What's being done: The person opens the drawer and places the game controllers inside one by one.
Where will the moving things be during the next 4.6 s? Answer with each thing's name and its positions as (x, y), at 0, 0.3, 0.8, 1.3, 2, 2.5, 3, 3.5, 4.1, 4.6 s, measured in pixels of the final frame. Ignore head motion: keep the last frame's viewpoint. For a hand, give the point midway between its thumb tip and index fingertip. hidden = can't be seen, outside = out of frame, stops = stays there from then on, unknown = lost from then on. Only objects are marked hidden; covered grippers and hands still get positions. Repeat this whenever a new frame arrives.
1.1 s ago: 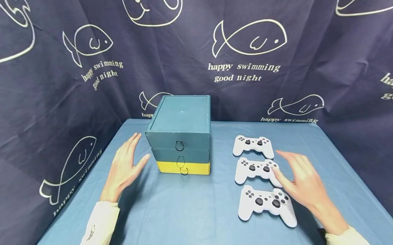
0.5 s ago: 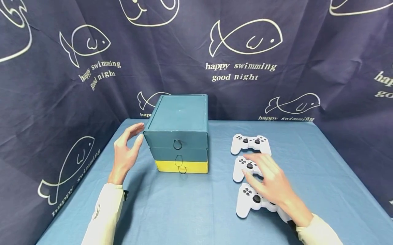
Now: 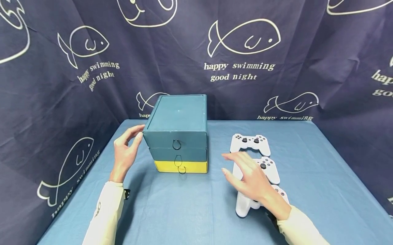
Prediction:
teal plastic drawer: (176, 140) (176, 140) (176, 140) (176, 140) (176, 140) (176, 139) (176, 140) (176, 142) (174, 146) (173, 150)
right hand: (227, 163) (214, 164) (195, 158) (183, 154) (176, 151) (176, 152) (177, 153) (176, 156) (175, 162) (175, 167)

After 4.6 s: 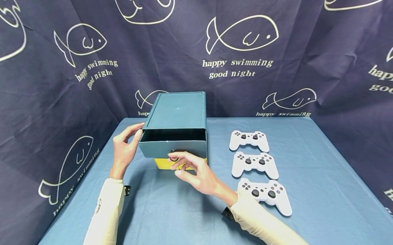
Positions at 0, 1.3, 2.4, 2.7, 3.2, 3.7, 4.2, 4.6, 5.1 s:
teal plastic drawer: (173, 148) (172, 155) (171, 158) stops
right hand: (175, 165) (174, 178) (173, 184) (173, 187) (172, 190) (173, 191) (173, 191) (177, 192) (196, 192)

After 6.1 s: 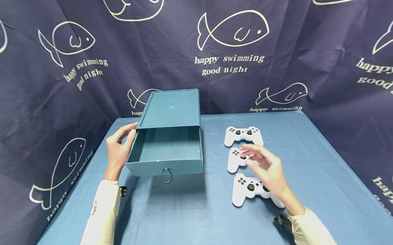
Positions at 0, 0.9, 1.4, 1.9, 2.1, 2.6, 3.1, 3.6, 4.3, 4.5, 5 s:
right hand: (249, 155) (270, 138) (270, 134) (267, 131) (267, 131) (265, 130) (263, 131) (260, 133) stops

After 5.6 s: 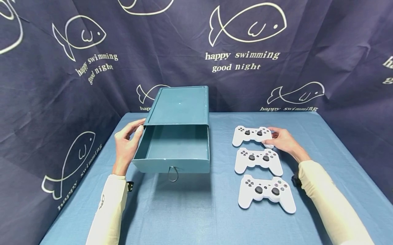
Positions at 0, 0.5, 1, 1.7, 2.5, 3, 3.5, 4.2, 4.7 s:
white game controller: (253, 134) (253, 134) (255, 134) (257, 131) (255, 129) (253, 126) (253, 122) (250, 118) (242, 117)
right hand: (268, 136) (269, 136) (271, 137) (274, 135) (273, 132) (272, 129) (273, 125) (273, 120) (266, 119)

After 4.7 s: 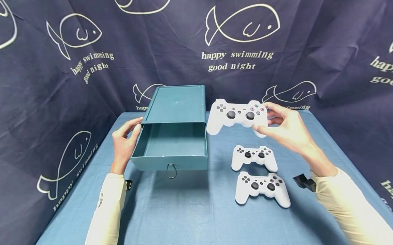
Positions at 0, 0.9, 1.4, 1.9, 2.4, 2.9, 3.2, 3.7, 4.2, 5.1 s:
white game controller: (239, 114) (207, 119) (194, 122) (185, 124) (180, 124) (175, 126) (173, 128) (171, 131) (171, 134) (171, 138)
right hand: (261, 116) (230, 120) (218, 122) (209, 124) (203, 124) (197, 126) (195, 127) (192, 129) (192, 132) (190, 137)

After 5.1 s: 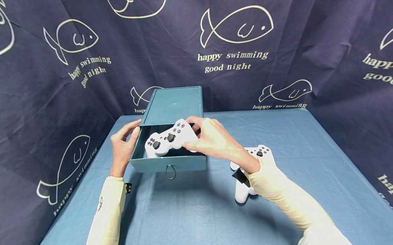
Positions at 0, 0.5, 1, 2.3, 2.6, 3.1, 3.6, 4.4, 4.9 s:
right hand: (188, 138) (189, 138) (189, 138) (188, 137) (188, 136) (195, 142) (190, 170) (177, 184) (171, 183)

